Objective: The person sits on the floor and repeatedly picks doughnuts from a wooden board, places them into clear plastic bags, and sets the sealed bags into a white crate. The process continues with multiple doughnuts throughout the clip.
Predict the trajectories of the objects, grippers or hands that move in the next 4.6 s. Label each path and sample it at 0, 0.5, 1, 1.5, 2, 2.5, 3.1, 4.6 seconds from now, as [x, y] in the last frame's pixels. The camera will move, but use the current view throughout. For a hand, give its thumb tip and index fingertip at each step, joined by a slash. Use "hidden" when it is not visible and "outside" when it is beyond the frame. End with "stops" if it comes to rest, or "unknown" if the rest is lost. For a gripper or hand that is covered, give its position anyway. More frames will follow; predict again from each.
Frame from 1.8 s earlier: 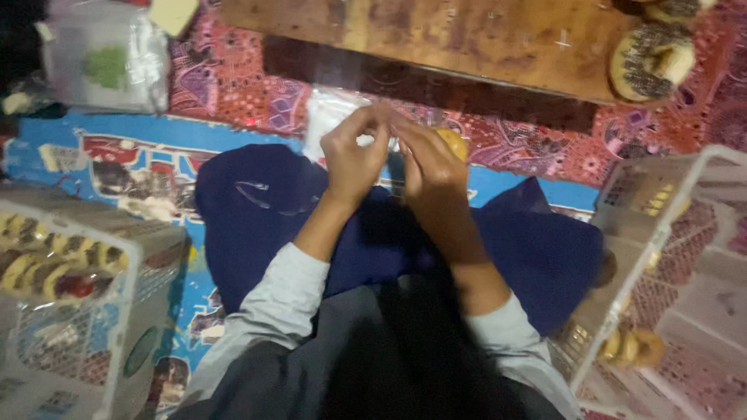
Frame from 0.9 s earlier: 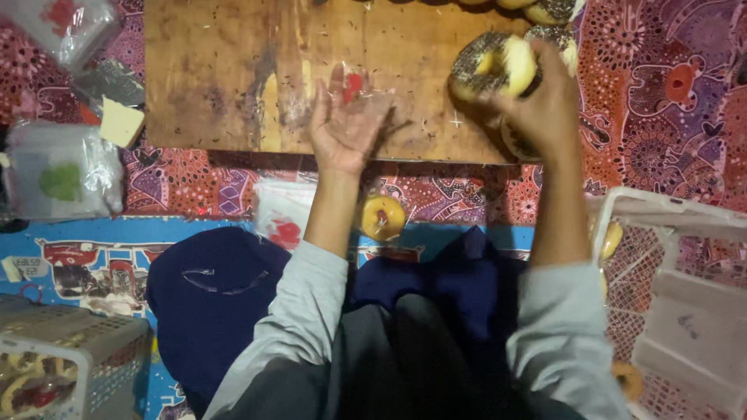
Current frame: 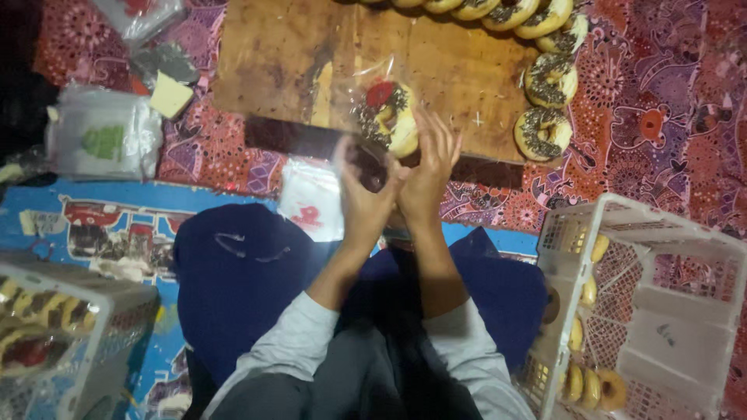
chocolate sprinkle doughnut: [386, 119] [320, 175] [189, 333] [174, 332] [218, 307] [232, 282] [399, 206] hidden
clear plastic bag with red logo: [378, 107] [326, 163] [222, 304] [216, 302] [242, 290] [248, 275] [402, 204] hidden
left hand: [403, 166]/[355, 135] [359, 246]/[345, 207] [201, 290]/[208, 282] [188, 302]/[193, 287] [179, 278]/[217, 268] [219, 293]/[221, 314] [392, 196]/[389, 188] [344, 212]/[341, 205]
right hand: [378, 150]/[415, 106] [340, 187]/[359, 144] [216, 305]/[215, 299] [293, 232]/[293, 210] [257, 256]/[247, 256] [284, 267]/[294, 274] [416, 202]/[422, 203] [377, 207]/[401, 181]

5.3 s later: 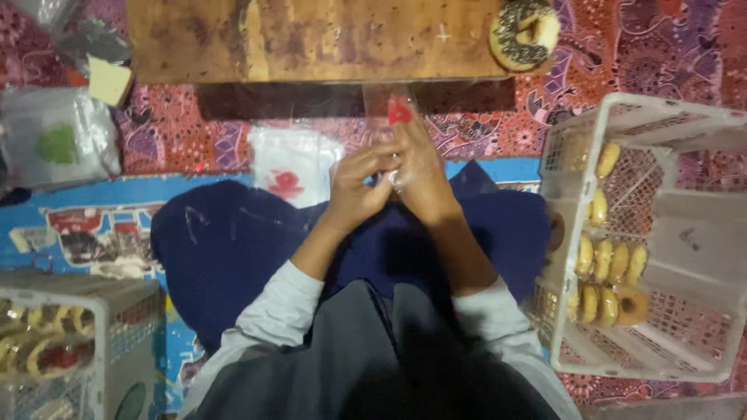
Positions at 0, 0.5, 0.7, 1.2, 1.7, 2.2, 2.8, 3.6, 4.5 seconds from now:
chocolate sprinkle doughnut: [524, 35] [524, 35] [514, 50] [388, 121] [351, 115] [202, 295] [173, 317] [162, 267] [371, 165]
clear plastic bag with red logo: [394, 131] [416, 109] [398, 87] [370, 92] [346, 110] [191, 292] [164, 314] [160, 268] [371, 165]
left hand: [383, 164]/[376, 140] [373, 83]/[371, 79] [347, 71]/[367, 68] [312, 87]/[350, 59] [384, 177]/[364, 160] [205, 252]/[205, 240] [185, 287]/[192, 276] [181, 280]/[192, 287] [302, 165]/[302, 154]
right hand: [387, 158]/[390, 112] [504, 100]/[559, 26] [500, 91]/[534, 32] [376, 150]/[413, 93] [354, 147]/[390, 96] [248, 257]/[254, 248] [259, 223]/[248, 204] [241, 232]/[252, 239] [336, 143]/[350, 120]

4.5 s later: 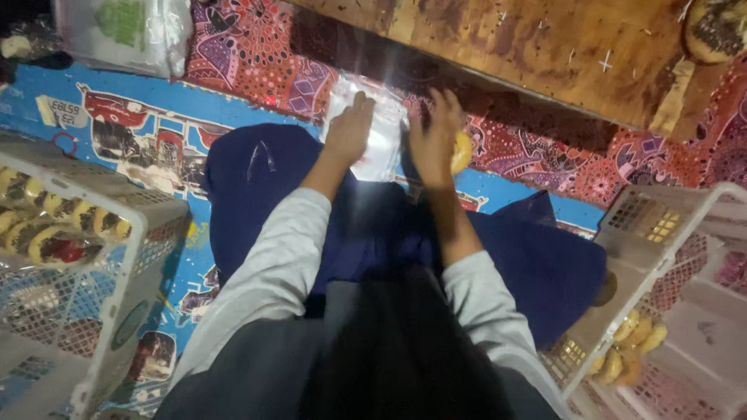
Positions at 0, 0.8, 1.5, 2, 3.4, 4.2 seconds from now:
chocolate sprinkle doughnut: [714, 29] [714, 29] [714, 29] [714, 29] [576, 141] [494, 101]
clear plastic bag with red logo: [368, 131] [407, 120] [496, 83] [536, 95] [490, 45] [480, 97]
left hand: [361, 123]/[366, 112] [399, 99]/[406, 91] [455, 101]/[445, 68] [533, 147]/[554, 133] [482, 11]/[504, 8] [491, 194]/[503, 181]
right hand: [413, 115]/[436, 95] [439, 111]/[435, 86] [497, 117]/[513, 72] [519, 132]/[537, 97] [554, 163]/[599, 114] [486, 140]/[524, 94]

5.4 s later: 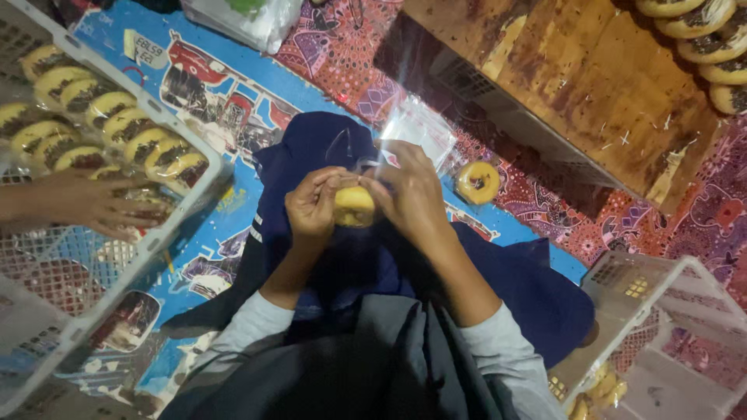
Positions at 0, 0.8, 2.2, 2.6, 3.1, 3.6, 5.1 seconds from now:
chocolate sprinkle doughnut: [354, 204] [352, 204] [360, 193] [441, 185] [487, 191] stops
clear plastic bag with red logo: [356, 196] [352, 198] [359, 193] [441, 185] [487, 191] stops
clear plastic bag with red logo: hidden hidden hidden hidden [421, 149] [446, 130] outside
left hand: [333, 178]/[340, 171] [341, 175]/[350, 172] [332, 195]/[329, 210] [420, 186]/[416, 185] [417, 152]/[422, 145] [431, 98]/[438, 79] outside
right hand: [367, 188]/[371, 178] [358, 191]/[353, 168] [398, 190]/[401, 203] [474, 178]/[474, 174] [470, 151]/[494, 138] [471, 119]/[477, 98] [433, 6]/outside

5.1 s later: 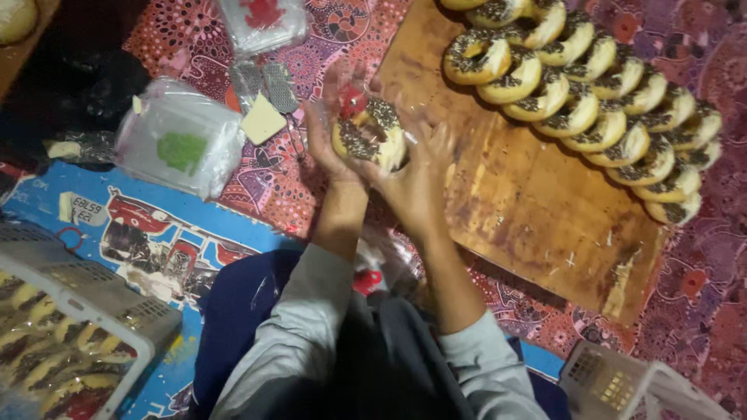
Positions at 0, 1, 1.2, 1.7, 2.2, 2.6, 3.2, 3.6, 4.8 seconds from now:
chocolate sprinkle doughnut: [370, 134] [314, 311] [287, 382] [274, 402] [278, 391] [292, 397] [290, 348] [345, 323] [555, 398]
clear plastic bag with red logo: [358, 111] [314, 311] [290, 371] [274, 395] [278, 382] [292, 386] [290, 348] [345, 323] [555, 398]
left hand: [299, 106]/[331, 74] [332, 350]/[329, 338] [262, 373]/[275, 360] [266, 371]/[270, 357] [234, 385]/[238, 352] [262, 341]/[275, 347] [252, 364]/[250, 382] [324, 349]/[321, 350] [519, 383]/[530, 373]
right hand: [362, 175]/[405, 113] [340, 341]/[342, 286] [311, 373]/[327, 347] [282, 372]/[271, 351] [313, 369]/[304, 341] [332, 350]/[318, 348] [333, 341]/[334, 344] [384, 309]/[390, 292] outside/[554, 391]

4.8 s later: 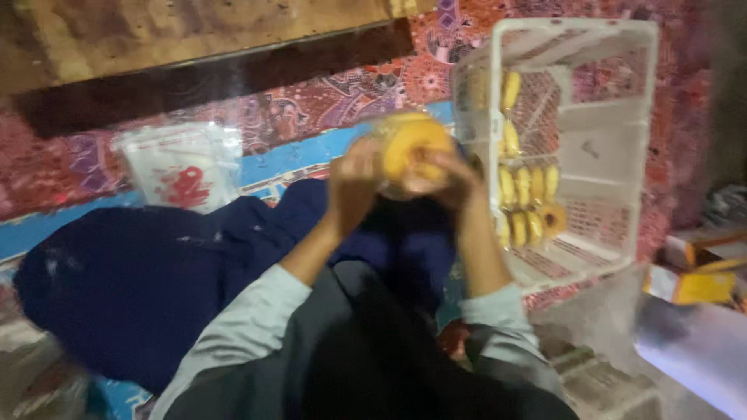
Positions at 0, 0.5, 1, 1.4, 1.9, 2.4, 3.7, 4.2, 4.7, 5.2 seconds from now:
chocolate sprinkle doughnut: outside outside outside outside outside outside outside outside outside [64, 336]
clear plastic bag with red logo: [184, 167] [184, 167] [174, 157] [122, 167] outside outside outside outside outside [16, 364]
left hand: [376, 163]/[381, 146] [166, 148]/[159, 137] [203, 160]/[197, 160] [173, 155]/[170, 156] [149, 148]/[85, 123] outside [80, 186]/[56, 174] [32, 331]/[39, 319] [39, 348]/[35, 337] [54, 301]/[84, 280]
right hand: [439, 160]/[415, 146] [522, 150]/[544, 136] [300, 130]/[317, 79] [182, 136]/[175, 131] [142, 136]/[96, 76] outside [40, 142]/outside [48, 337]/[58, 326] [144, 221]/[124, 205] [115, 267]/[95, 266]

